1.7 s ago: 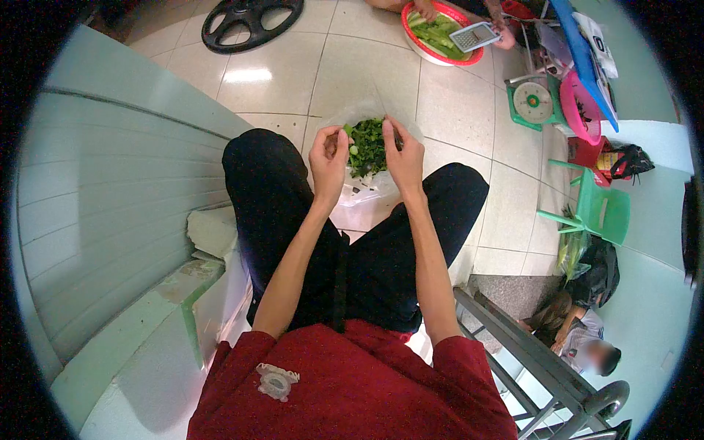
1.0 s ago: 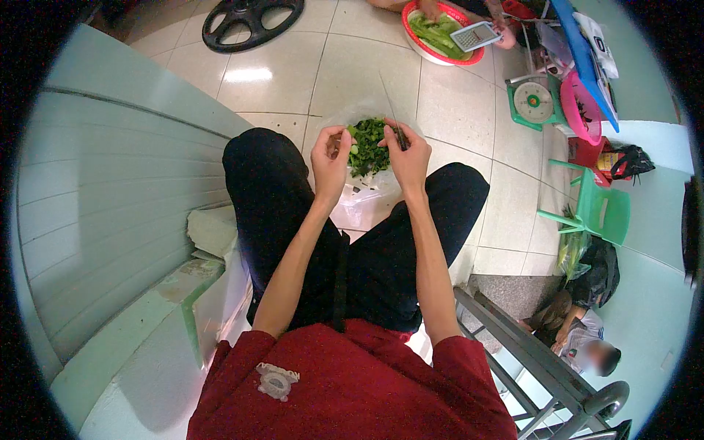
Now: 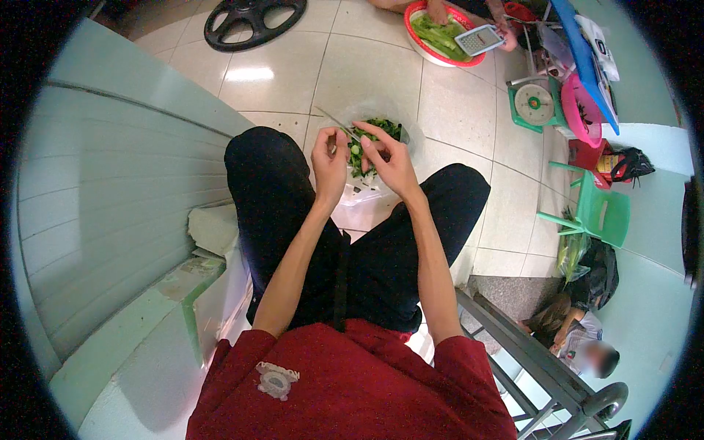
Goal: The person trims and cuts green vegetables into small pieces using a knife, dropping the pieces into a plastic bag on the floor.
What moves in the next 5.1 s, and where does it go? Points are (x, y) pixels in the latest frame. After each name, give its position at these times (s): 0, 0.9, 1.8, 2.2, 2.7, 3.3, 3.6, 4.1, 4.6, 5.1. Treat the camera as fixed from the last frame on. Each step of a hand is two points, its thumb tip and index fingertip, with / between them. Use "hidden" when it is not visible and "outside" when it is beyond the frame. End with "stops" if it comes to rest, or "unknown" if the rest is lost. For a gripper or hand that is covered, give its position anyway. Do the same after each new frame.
kitchen knife with dark handle: (353, 134) (352, 137) (348, 142) (348, 143) (348, 143) (348, 143) (349, 143) (350, 141) (399, 120) (414, 121)
small green vegetable piece: (342, 132) (339, 134) (344, 136) (346, 136) (349, 141) (349, 143) (350, 143) (345, 141) (363, 133) (365, 137)
left hand: (343, 132)/(345, 136) (339, 132)/(342, 138) (345, 143)/(349, 135) (343, 140)/(346, 136) (348, 142)/(349, 141) (351, 142)/(352, 141) (351, 134)/(355, 144) (342, 140)/(346, 138) (360, 140)/(359, 132) (368, 143)/(358, 119)
right hand: (362, 141)/(356, 125) (359, 144)/(351, 129) (357, 147)/(349, 129) (355, 150)/(350, 132) (355, 150)/(351, 131) (354, 149)/(351, 127) (355, 149)/(352, 128) (356, 149)/(354, 125) (370, 136)/(399, 108) (376, 134)/(401, 106)

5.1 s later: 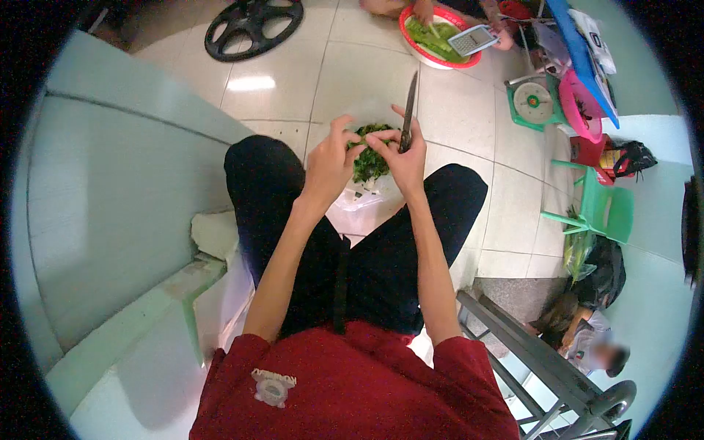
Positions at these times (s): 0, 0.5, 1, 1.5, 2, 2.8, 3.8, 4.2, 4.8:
kitchen knife with dark handle: (407, 123) (418, 119) (379, 123) (383, 125) (385, 120) (371, 129) (385, 153) (401, 147) (408, 134)
small green vegetable piece: (360, 141) (360, 133) (361, 132) (360, 129) (362, 128) (360, 128) (358, 124) (361, 122) (372, 138)
left hand: (363, 146)/(351, 123) (360, 135)/(358, 129) (358, 137)/(358, 134) (357, 135)/(358, 131) (361, 133)/(360, 127) (355, 133)/(358, 131) (353, 128)/(353, 126) (356, 126)/(354, 124) (371, 140)/(368, 135)
right hand: (370, 137)/(393, 109) (392, 123)/(409, 117) (389, 131)/(380, 152) (386, 130)/(381, 147) (389, 131)/(378, 152) (371, 146)/(378, 149) (386, 165)/(392, 164) (398, 165)/(404, 160) (386, 135)/(385, 140)

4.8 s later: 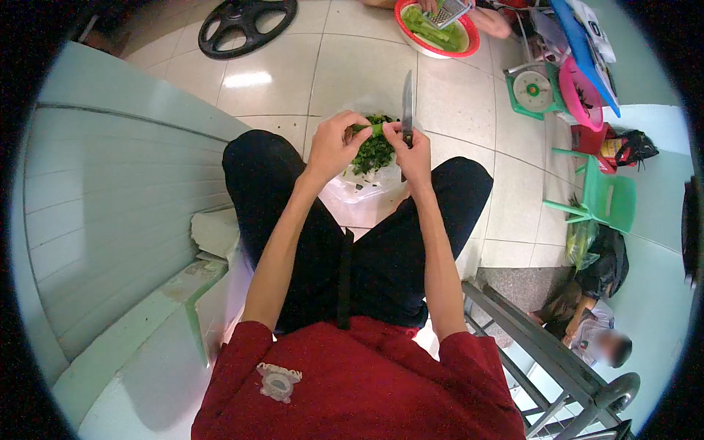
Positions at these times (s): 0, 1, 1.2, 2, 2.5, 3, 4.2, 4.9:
kitchen knife with dark handle: (407, 124) (389, 118) (382, 117) (373, 125) (399, 121) (402, 116) (374, 127) (401, 112)
small green vegetable piece: (371, 130) (357, 118) (357, 119) (358, 119) (358, 115) (337, 100) (351, 112) (360, 114)
left hand: (369, 132)/(366, 127) (359, 123)/(356, 117) (357, 124)/(354, 116) (354, 122)/(354, 117) (357, 117)/(353, 112) (334, 103)/(333, 98) (344, 115)/(344, 111) (352, 119)/(351, 115)
right hand: (384, 127)/(384, 131) (383, 125)/(385, 131) (376, 130)/(379, 137) (377, 138)/(382, 137) (397, 133)/(400, 136) (394, 121)/(396, 131) (381, 133)/(379, 143) (405, 121)/(394, 136)

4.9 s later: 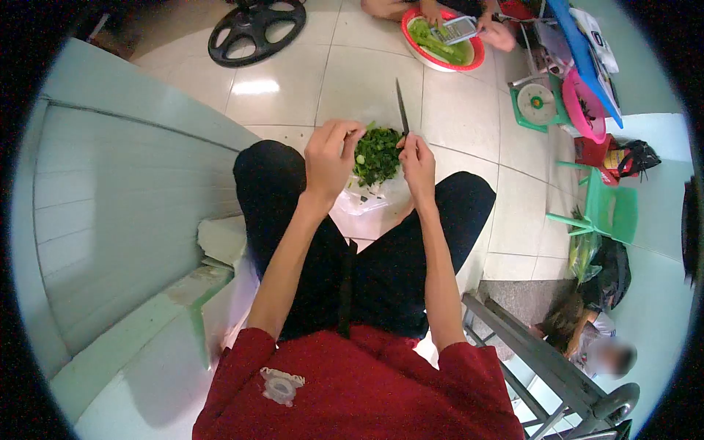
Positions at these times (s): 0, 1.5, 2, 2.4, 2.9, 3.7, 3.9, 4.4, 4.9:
kitchen knife with dark handle: (406, 126) (413, 121) (414, 123) (405, 117) (405, 119) (400, 120) (393, 122) (386, 116) (387, 119)
small green vegetable piece: (366, 128) (330, 177) (327, 164) (304, 156) (371, 172) (385, 111) (387, 119) stops
left hand: (358, 133)/(357, 129) (324, 185)/(322, 182) (316, 173)/(314, 171) (303, 165)/(301, 161) (360, 173)/(359, 170) (377, 114)/(375, 109) stops
right hand: (410, 135)/(399, 149) (417, 129)/(401, 139) (420, 131)/(402, 140) (411, 127)/(388, 139) (412, 126)/(389, 138) (407, 130)/(394, 129) (398, 131)/(392, 124) (392, 132)/(389, 113) (392, 130)/(392, 115)

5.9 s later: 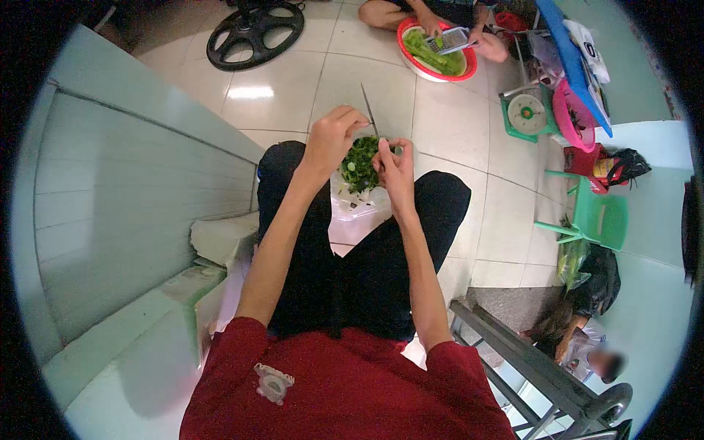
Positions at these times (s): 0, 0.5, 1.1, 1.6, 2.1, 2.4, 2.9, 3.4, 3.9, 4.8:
kitchen knife with dark handle: (376, 132) (380, 141) (419, 146) (387, 133) (384, 136) (385, 148) (387, 158) (391, 141) (383, 140) (388, 152)
right hand: (382, 141)/(387, 144) (385, 147)/(395, 159) (423, 146)/(415, 155) (390, 143)/(393, 153) (387, 145)/(392, 156) (388, 152)/(393, 164) (390, 160)/(396, 172) (394, 149)/(398, 158) (385, 148)/(393, 157) (395, 154)/(398, 163)

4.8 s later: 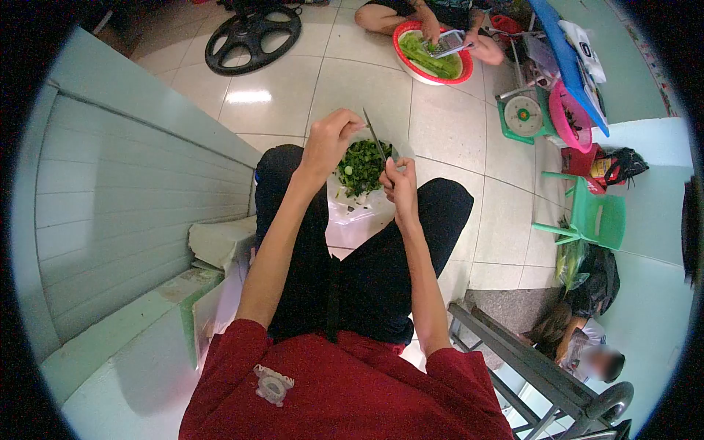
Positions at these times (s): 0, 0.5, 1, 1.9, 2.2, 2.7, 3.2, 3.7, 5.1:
kitchen knife with dark handle: (383, 155) (386, 156) (395, 144) (387, 143) (382, 143) (380, 144) (381, 153) (380, 172) (403, 132)
small green vegetable piece: (364, 125) (357, 115) (364, 120) (366, 122) (368, 128) (369, 129) (369, 128) (370, 131) (375, 135)
left hand: (353, 125)/(358, 120) (351, 117)/(351, 112) (362, 124)/(360, 116) (355, 123)/(357, 118) (359, 128)/(361, 122) (360, 129)/(362, 126) (357, 127)/(361, 122) (361, 126)/(365, 123) (369, 136)/(369, 129)
right hand: (390, 157)/(393, 166) (392, 156)/(396, 166) (400, 149)/(400, 158) (388, 149)/(395, 156) (385, 149)/(390, 155) (383, 149)/(389, 156) (386, 157)/(390, 166) (386, 175)/(387, 187) (377, 141)/(378, 142)

